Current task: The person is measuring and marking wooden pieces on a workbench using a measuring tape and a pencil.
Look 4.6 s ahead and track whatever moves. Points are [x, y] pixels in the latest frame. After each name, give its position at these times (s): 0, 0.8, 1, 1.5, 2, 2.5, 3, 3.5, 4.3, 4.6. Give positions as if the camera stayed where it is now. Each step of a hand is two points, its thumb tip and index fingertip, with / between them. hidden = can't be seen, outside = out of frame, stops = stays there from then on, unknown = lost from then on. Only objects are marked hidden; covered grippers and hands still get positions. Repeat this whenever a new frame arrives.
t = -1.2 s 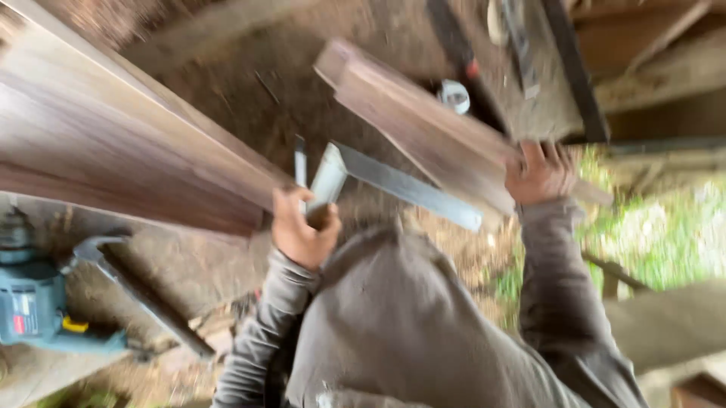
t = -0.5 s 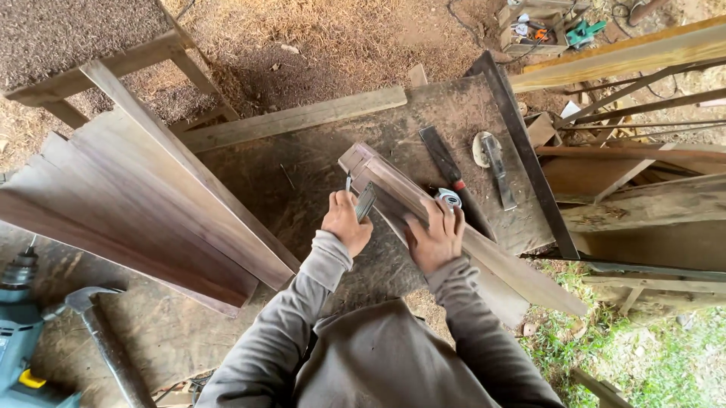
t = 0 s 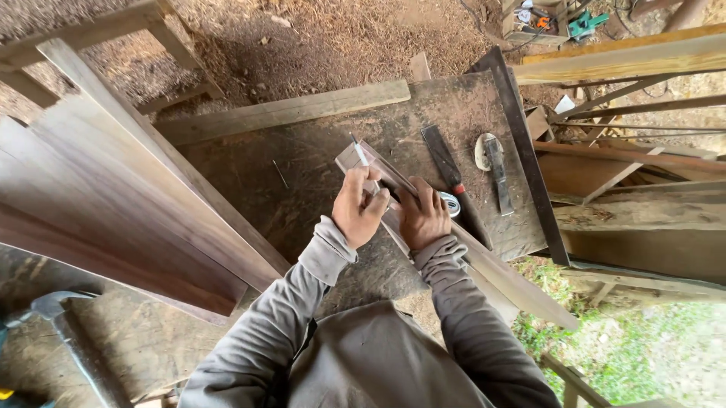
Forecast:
white marking pen: [362, 156] [353, 209] [351, 205] [354, 197] [356, 196] [359, 195] [358, 194] [356, 194] [377, 190] [384, 191]
narrow tapered wooden board: [467, 249] [441, 247] [439, 246] [437, 246] [437, 246] [437, 246] [437, 246] [437, 247] [445, 249] [442, 248]
left hand: [383, 194]/[372, 178] [346, 224]/[342, 210] [343, 222]/[343, 207] [349, 215]/[349, 202] [349, 215]/[352, 203] [351, 213]/[353, 200] [347, 208]/[352, 200] [347, 210]/[351, 198] [387, 207]/[374, 184] [397, 212]/[386, 205]

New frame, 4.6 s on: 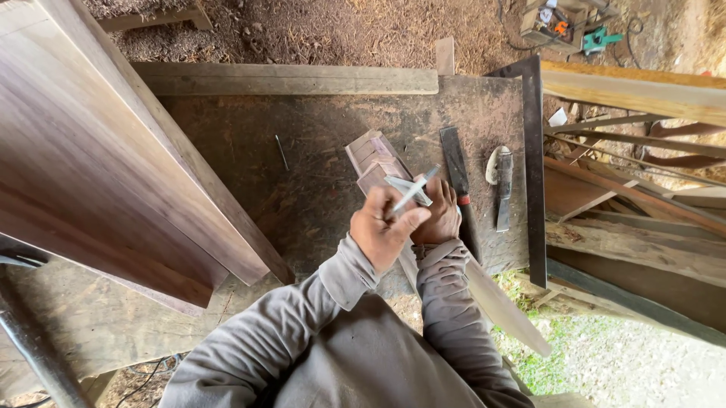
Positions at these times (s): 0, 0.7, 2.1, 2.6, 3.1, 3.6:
metal try square: [408, 189] [367, 205] [377, 193] stops
white marking pen: [414, 190] [340, 209] hidden hidden hidden hidden
left hand: [425, 217]/[410, 206] [348, 223]/[342, 219] [366, 199]/[362, 190] stops
right hand: [399, 200]/[418, 184] [387, 206]/[419, 171] stops

